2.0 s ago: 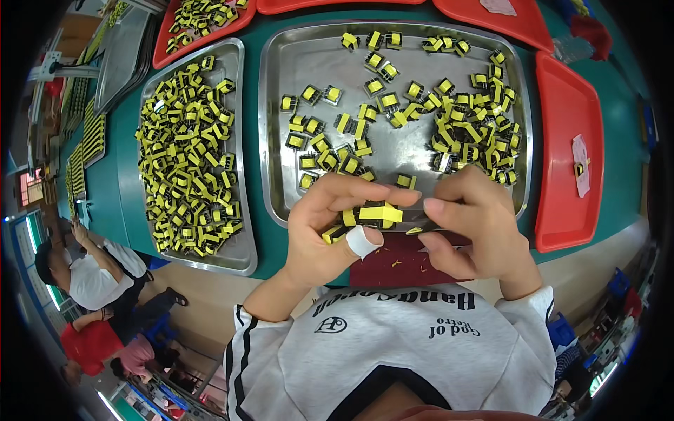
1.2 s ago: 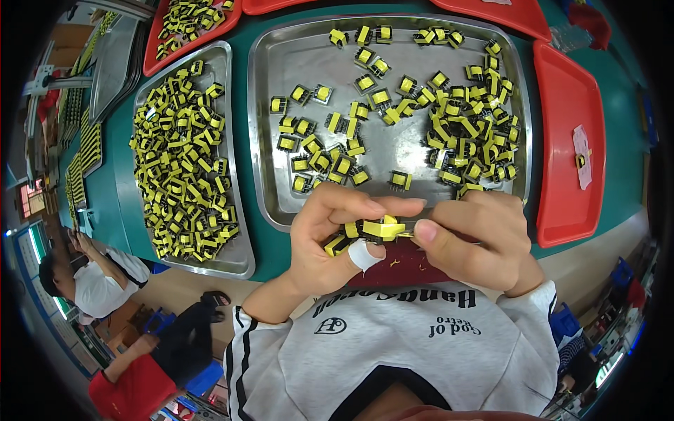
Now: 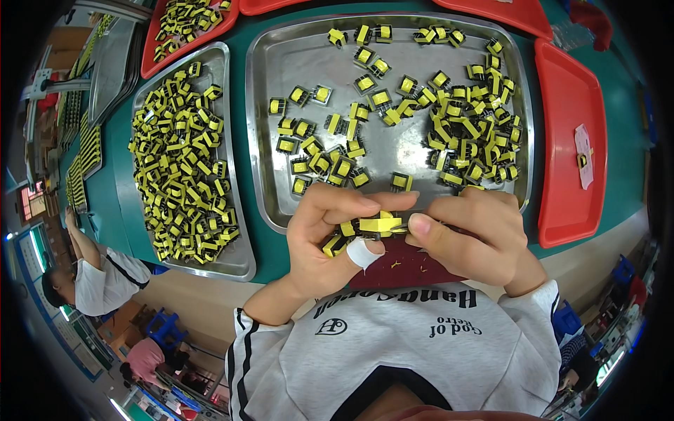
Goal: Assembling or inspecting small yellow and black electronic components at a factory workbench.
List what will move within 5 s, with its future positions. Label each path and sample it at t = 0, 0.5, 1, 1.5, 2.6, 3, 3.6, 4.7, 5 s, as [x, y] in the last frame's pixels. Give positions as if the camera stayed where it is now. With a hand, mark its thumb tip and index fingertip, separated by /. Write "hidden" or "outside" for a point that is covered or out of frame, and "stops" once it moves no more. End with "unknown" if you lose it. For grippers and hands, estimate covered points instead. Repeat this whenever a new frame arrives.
bunch of yellow and black components: [364, 228] [368, 230] [319, 216] [365, 241] [371, 238] [378, 245] [339, 266] [380, 272] [375, 283]
dark tweezers: [409, 229] [410, 230] [438, 236] [466, 242] [517, 200] [468, 210] [449, 238] [457, 289] [482, 243]
white tape strip: [362, 254] [370, 252] [290, 223] [369, 262] [362, 246] [362, 239] [330, 292] [377, 284] [361, 284]
yellow and black component: [401, 181] [401, 181] [401, 187] [402, 260] [392, 239] [390, 236] hidden hidden hidden
yellow and black component: hidden hidden hidden hidden hidden hidden [425, 226] [400, 269] [388, 278]
left hand: [379, 249]/[364, 209] [388, 249]/[373, 209] [294, 201]/[320, 182] [393, 261]/[403, 209] [378, 241]/[408, 229] [372, 217]/[412, 238] [338, 283]/[356, 230] [396, 276]/[422, 259] [372, 269]/[423, 272]
right hand: [414, 234]/[420, 222] [415, 235]/[418, 225] [422, 198]/[406, 177] [414, 250]/[401, 233] [508, 182]/[513, 176] [450, 218]/[473, 197] [423, 246]/[427, 214] [398, 298]/[411, 253] [435, 252]/[451, 199]

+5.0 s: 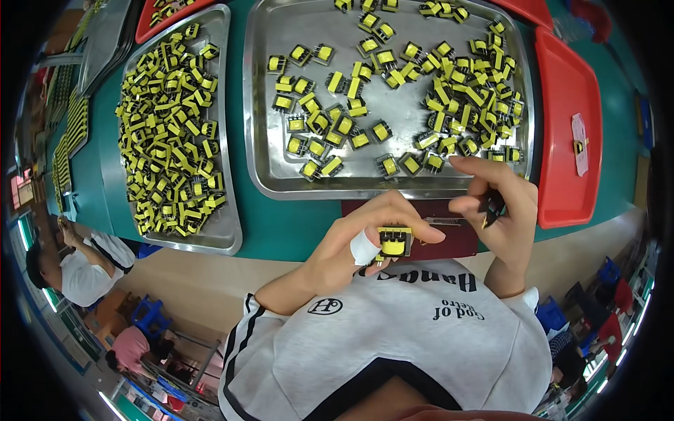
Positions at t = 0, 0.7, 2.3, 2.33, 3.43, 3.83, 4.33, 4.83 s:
bunch of yellow and black components: [379, 248] [175, 123] hidden hidden hidden hidden hidden hidden
dark tweezers: [492, 207] [465, 194] [440, 264] [436, 265] [468, 244] [494, 278] [559, 211] hidden
white tape strip: [363, 248] [191, 131] [389, 233] [389, 232] [385, 255] [429, 253] [514, 169] [482, 202]
left hand: [378, 228]/[430, 238] [193, 127]/[177, 102] [389, 222]/[356, 291] [390, 224]/[367, 292] [391, 251]/[209, 199] [375, 201]/[351, 182] [388, 334]/[251, 409] [370, 322]/[376, 314]
right hand: [442, 218]/[459, 160] [454, 190]/[450, 165] [405, 242]/[412, 225] [407, 242]/[413, 225] [429, 285]/[412, 202] [448, 278]/[459, 269] [539, 184]/[513, 164] [506, 229]/[486, 212]

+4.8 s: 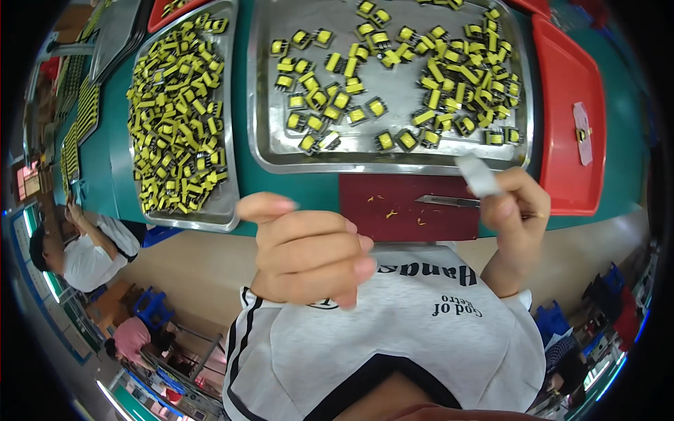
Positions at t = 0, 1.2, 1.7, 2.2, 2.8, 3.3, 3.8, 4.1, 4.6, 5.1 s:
dark tweezers: hidden [523, 223] hidden hidden hidden [603, 120] [452, 89] [470, 216] [475, 230] [488, 198]
white tape strip: [478, 175] [450, 224] hidden hidden hidden hidden hidden hidden hidden hidden
yellow and black component: hidden hidden hidden hidden hidden hidden hidden [403, 198] [412, 218] [407, 208]
left hand: [361, 291]/[366, 276] [416, 243]/[430, 231] unknown
right hand: [503, 199]/[484, 188] [488, 211]/[489, 197] unknown

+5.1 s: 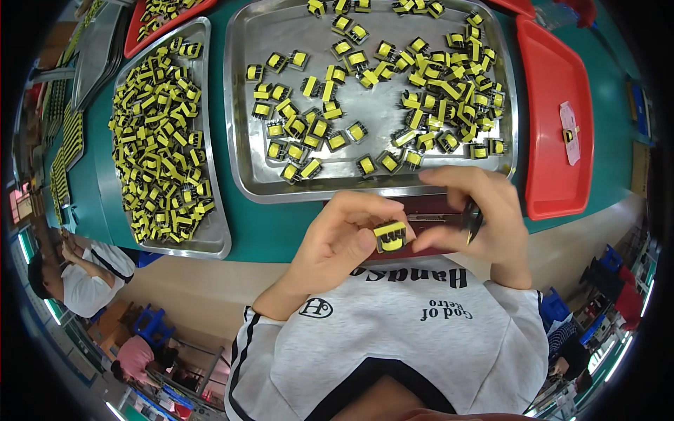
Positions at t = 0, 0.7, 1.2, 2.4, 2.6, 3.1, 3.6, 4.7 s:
dark tweezers: [472, 220] [452, 187] [447, 216] [391, 238] [389, 238] [388, 239] [465, 188] [444, 259]
yellow and black component: [390, 237] [362, 222] [367, 223] [350, 235] [355, 236] [358, 234] [316, 216] [342, 239]
yellow and black component: [366, 165] [366, 165] [366, 165] [366, 165] [366, 165] [366, 165] [366, 165] [391, 241]
left hand: [375, 237]/[394, 211] [351, 220]/[373, 205] [341, 221]/[372, 190] [320, 259]/[347, 211] [331, 268]/[357, 219] [330, 254]/[359, 215] [277, 233]/[319, 199] [368, 248]/[383, 203]
right hand: [417, 239]/[429, 178] [431, 177]/[431, 162] [415, 232]/[434, 178] [403, 235]/[397, 230] [403, 237]/[396, 231] [400, 238]/[398, 232] [408, 195]/[430, 149] [392, 255]/[394, 230]

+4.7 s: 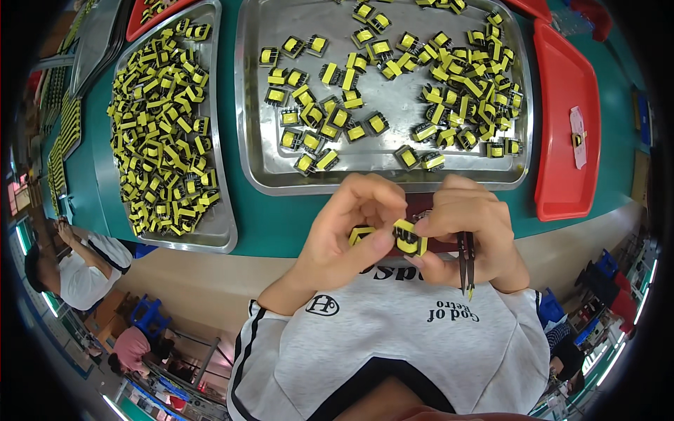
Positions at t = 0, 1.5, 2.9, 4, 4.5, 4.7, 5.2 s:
dark tweezers: [465, 258] [465, 264] [479, 226] [472, 232] [461, 235] stops
yellow and black component: [361, 236] [353, 234] hidden [345, 237] [353, 230] [348, 236] [354, 246]
yellow and black component: [410, 238] [365, 220] hidden hidden [357, 218] [354, 223] [358, 237]
yellow and black component: [406, 157] [396, 237] [399, 237] [400, 230] [398, 226] [397, 232] [398, 259]
left hand: [390, 246]/[403, 199] [382, 250]/[392, 197] [394, 237]/[393, 224] [396, 234]/[390, 215] [400, 239]/[387, 206] [399, 242]/[389, 212] [394, 261]/[394, 238]
right hand: [412, 253]/[418, 228] [407, 250]/[400, 224] [416, 250]/[428, 232] [415, 243]/[425, 236] [417, 242]/[428, 222] [414, 242]/[425, 226] [419, 234]/[434, 226]

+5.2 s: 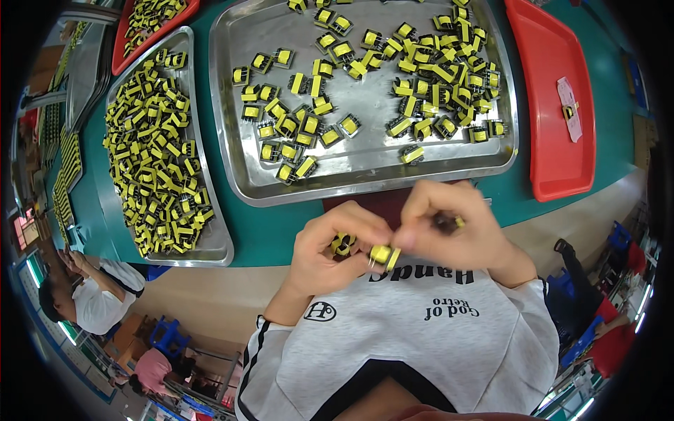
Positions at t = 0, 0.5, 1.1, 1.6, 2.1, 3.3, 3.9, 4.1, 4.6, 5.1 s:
dark tweezers: [447, 222] [471, 230] [457, 247] [456, 167] [472, 181] [443, 174] [454, 183] [456, 239] [454, 249] [467, 164]
yellow and black component: [340, 248] [331, 224] [337, 227] hidden hidden hidden hidden hidden hidden hidden
yellow and black component: [343, 239] [345, 214] [357, 214] hidden hidden hidden hidden hidden hidden hidden
yellow and black component: [412, 155] [397, 223] [392, 236] [370, 227] [354, 222] hidden hidden hidden hidden hidden
yellow and black component: hidden hidden [420, 129] [421, 130] [415, 161] [370, 234] [327, 229] hidden hidden hidden
yellow and black component: [398, 127] [398, 127] [398, 127] [398, 127] [398, 127] [392, 130] [391, 172] [381, 233] [387, 234] [373, 244]
left hand: [383, 260]/[377, 236] [343, 229]/[361, 193] [368, 221]/[378, 198] [344, 230]/[373, 195] [318, 222]/[359, 198] [339, 236]/[384, 208] [290, 220]/[352, 204] [350, 230]/[370, 182] [367, 225]/[385, 199] [348, 235]/[387, 216]
right hand: [403, 230]/[417, 220] [412, 225]/[399, 198] [395, 249]/[397, 221] [436, 175]/[425, 136] [431, 174]/[426, 141] [407, 176]/[408, 128] [401, 188]/[398, 154] [392, 247]/[382, 205] [392, 259]/[400, 223] [430, 146]/[423, 113]

